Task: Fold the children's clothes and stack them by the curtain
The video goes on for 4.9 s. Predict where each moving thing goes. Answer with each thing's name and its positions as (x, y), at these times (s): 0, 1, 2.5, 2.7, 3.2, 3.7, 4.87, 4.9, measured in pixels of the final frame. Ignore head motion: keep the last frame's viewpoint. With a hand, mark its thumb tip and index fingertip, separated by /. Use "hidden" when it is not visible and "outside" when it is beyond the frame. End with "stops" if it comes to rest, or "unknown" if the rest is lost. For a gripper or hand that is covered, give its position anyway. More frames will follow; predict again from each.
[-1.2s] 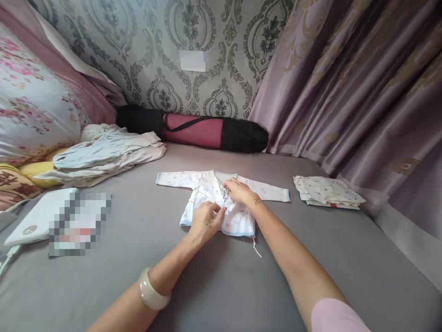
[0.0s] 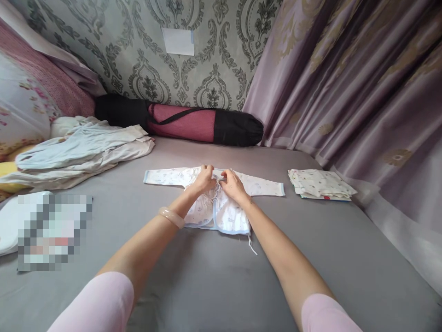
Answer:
left hand: (212, 179)/(215, 170) (215, 232)/(218, 222) (204, 221)/(212, 222) (204, 222)/(212, 226) (219, 235)/(224, 222) (220, 186)/(220, 187) (216, 184)/(215, 185) (215, 184)/(214, 184)
right hand: (222, 181)/(220, 175) (223, 217)/(215, 209) (255, 236)/(247, 231) (256, 237)/(248, 233) (231, 214)/(237, 197) (223, 219)/(229, 201) (223, 221)/(223, 204) (223, 221)/(222, 204)

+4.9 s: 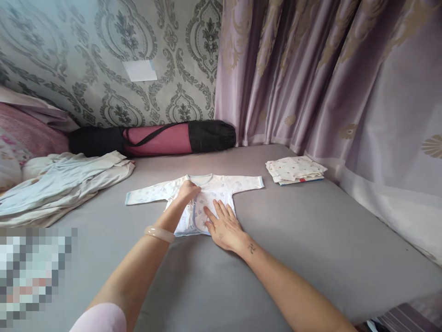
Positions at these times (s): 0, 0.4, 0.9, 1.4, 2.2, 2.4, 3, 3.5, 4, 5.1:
left hand: (197, 190)/(197, 191) (205, 191)/(209, 188) (214, 200)/(207, 187) (156, 221)/(155, 219) (151, 240)/(158, 238) (148, 244)/(154, 243) (164, 237)/(171, 226) (161, 238)/(171, 229) (158, 233)/(168, 223) (187, 243)/(196, 239)
right hand: (207, 223)/(205, 208) (216, 204)/(210, 205) (209, 185)/(210, 179) (204, 189)/(206, 180) (172, 218)/(176, 202) (172, 219)/(176, 202) (167, 189)/(177, 178) (181, 181)/(189, 172) (197, 188)/(202, 178) (205, 234)/(192, 228)

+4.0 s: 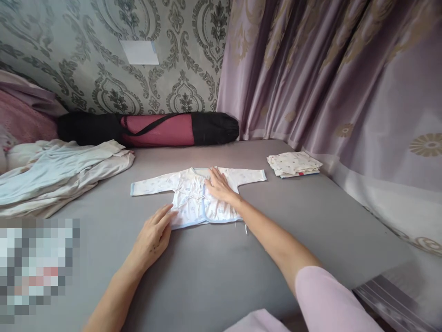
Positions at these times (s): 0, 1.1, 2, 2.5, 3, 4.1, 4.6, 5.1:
left hand: (171, 223)/(179, 214) (201, 232)/(208, 229) (137, 180)/(132, 188) (136, 180)/(134, 179) (138, 180)/(135, 184) (226, 179)/(227, 173) (232, 182)/(224, 171) (232, 182)/(224, 171)
right hand: (205, 180)/(208, 170) (217, 224)/(204, 218) (174, 176)/(171, 180) (175, 172)/(169, 171) (166, 179)/(175, 171) (228, 176)/(230, 170) (250, 176)/(252, 170) (260, 175)/(266, 170)

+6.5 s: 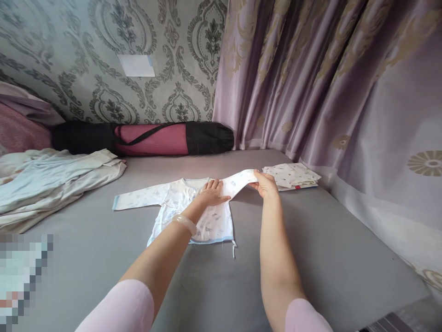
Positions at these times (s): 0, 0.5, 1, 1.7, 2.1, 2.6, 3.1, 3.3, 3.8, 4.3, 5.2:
left hand: (229, 196)/(222, 182) (224, 193)/(222, 183) (192, 179)/(196, 183) (192, 188)/(196, 181) (190, 187)/(194, 180) (190, 191)/(194, 184) (189, 193)/(194, 188) (190, 192)/(191, 188) (186, 194)/(191, 188) (119, 196)/(112, 197) (120, 191)/(112, 194)
right hand: (253, 170)/(252, 172) (230, 170)/(227, 169) (215, 174)/(209, 175) (197, 194)/(201, 185) (200, 191)/(207, 182) (207, 192)/(213, 183) (209, 192)/(216, 182) (209, 192)/(217, 182) (209, 192)/(216, 182) (200, 189)/(204, 179) (163, 194)/(171, 183)

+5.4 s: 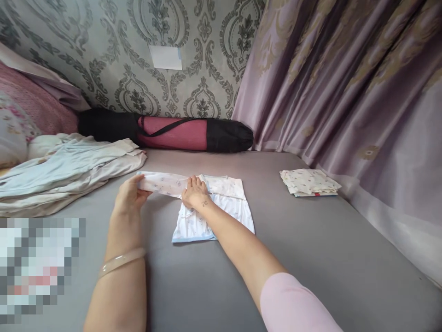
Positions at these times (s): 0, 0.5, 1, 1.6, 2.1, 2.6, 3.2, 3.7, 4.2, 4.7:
right hand: (184, 190)/(191, 178) (192, 183)/(191, 177) (222, 176)/(215, 182) (223, 185)/(222, 173) (228, 190)/(220, 184) (227, 190)/(221, 184) (225, 183)/(224, 173) unknown

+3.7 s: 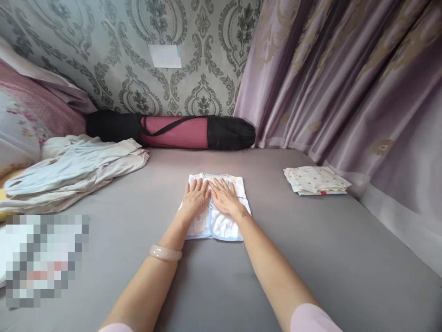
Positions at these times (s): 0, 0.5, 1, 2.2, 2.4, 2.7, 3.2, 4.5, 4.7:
left hand: (209, 191)/(207, 181) (205, 189)/(199, 180) (199, 186)/(196, 177) (207, 236)/(213, 220) (220, 244)/(223, 236) (223, 237)/(222, 240) (228, 220)/(226, 223) (180, 223)/(172, 228) (183, 224)/(174, 230)

